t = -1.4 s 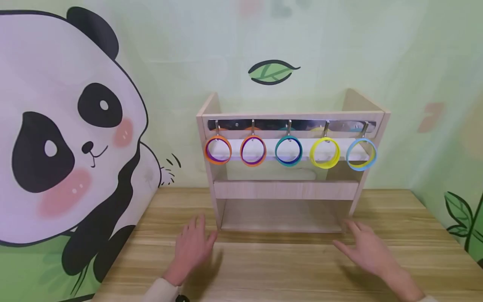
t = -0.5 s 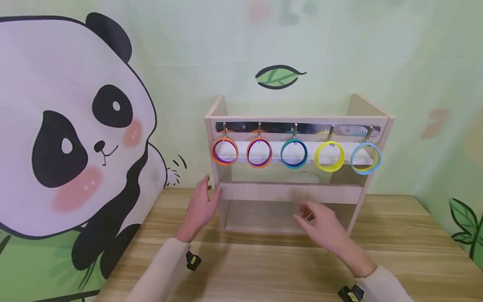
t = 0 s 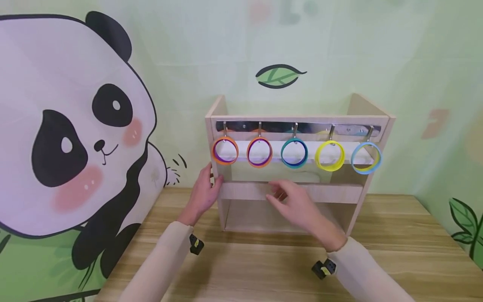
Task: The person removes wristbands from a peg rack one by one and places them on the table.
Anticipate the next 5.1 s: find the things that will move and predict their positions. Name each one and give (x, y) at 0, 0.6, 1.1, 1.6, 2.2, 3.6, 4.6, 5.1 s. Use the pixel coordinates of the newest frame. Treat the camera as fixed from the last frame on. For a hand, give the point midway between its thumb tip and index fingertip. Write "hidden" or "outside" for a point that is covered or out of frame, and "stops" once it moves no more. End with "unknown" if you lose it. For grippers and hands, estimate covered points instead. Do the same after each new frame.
orange wristband: (225, 151) (225, 151) (225, 151) (225, 151) (222, 151) (224, 154) (236, 169) (247, 190)
right hand: (263, 189) (244, 169) (233, 153) (230, 145) (228, 143) (229, 140) (239, 152) (247, 172)

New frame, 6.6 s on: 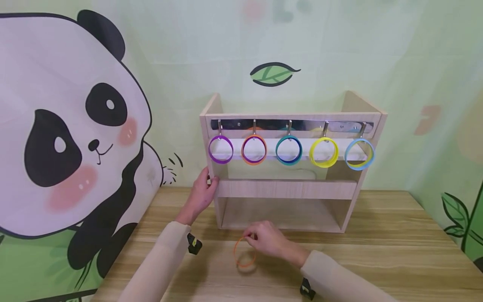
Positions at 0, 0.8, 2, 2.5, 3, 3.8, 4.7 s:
orange wristband: (244, 253) (241, 253) (238, 244) stops
right hand: (241, 231) (238, 232) (240, 227) (242, 222) (244, 213) (237, 184) (228, 150)

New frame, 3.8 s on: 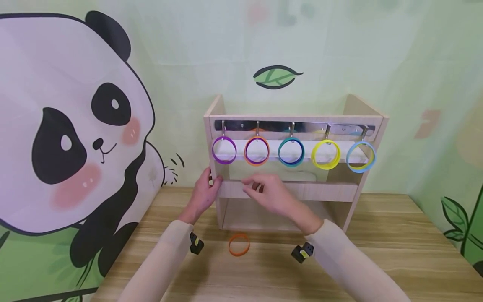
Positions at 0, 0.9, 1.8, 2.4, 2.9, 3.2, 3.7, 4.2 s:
purple wristband: (224, 150) (224, 150) (221, 150) (221, 152) (222, 151) (222, 152) (225, 154) (235, 164)
right hand: (239, 185) (231, 151) (227, 145) (226, 144) (227, 143) (228, 142) (230, 144) (241, 154)

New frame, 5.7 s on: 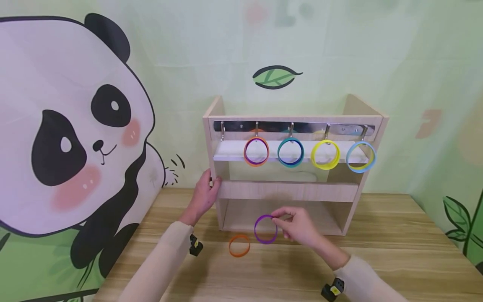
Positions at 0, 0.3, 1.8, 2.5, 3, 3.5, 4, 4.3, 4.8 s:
purple wristband: (266, 229) (267, 240) (267, 244) stops
right hand: (267, 214) (266, 223) (264, 227) (263, 226) (267, 218) (269, 207) (267, 189) (265, 174) (262, 153)

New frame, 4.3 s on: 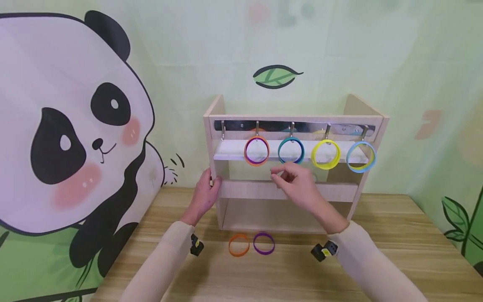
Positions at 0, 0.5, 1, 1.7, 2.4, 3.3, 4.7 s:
orange wristband: (257, 151) (257, 151) (255, 151) (256, 151) (256, 151) (255, 154) (261, 181)
right hand: (265, 173) (262, 152) (259, 144) (256, 142) (257, 140) (255, 140) (257, 165)

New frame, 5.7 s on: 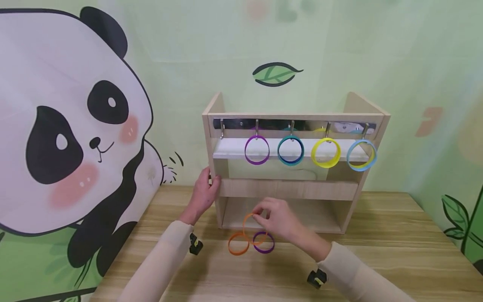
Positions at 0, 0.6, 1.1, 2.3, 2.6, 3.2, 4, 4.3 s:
orange wristband: (255, 230) (252, 252) (250, 263) (243, 269) stops
right hand: (250, 211) (247, 232) (246, 240) (240, 248) (240, 248) (246, 240) (255, 211) (257, 200)

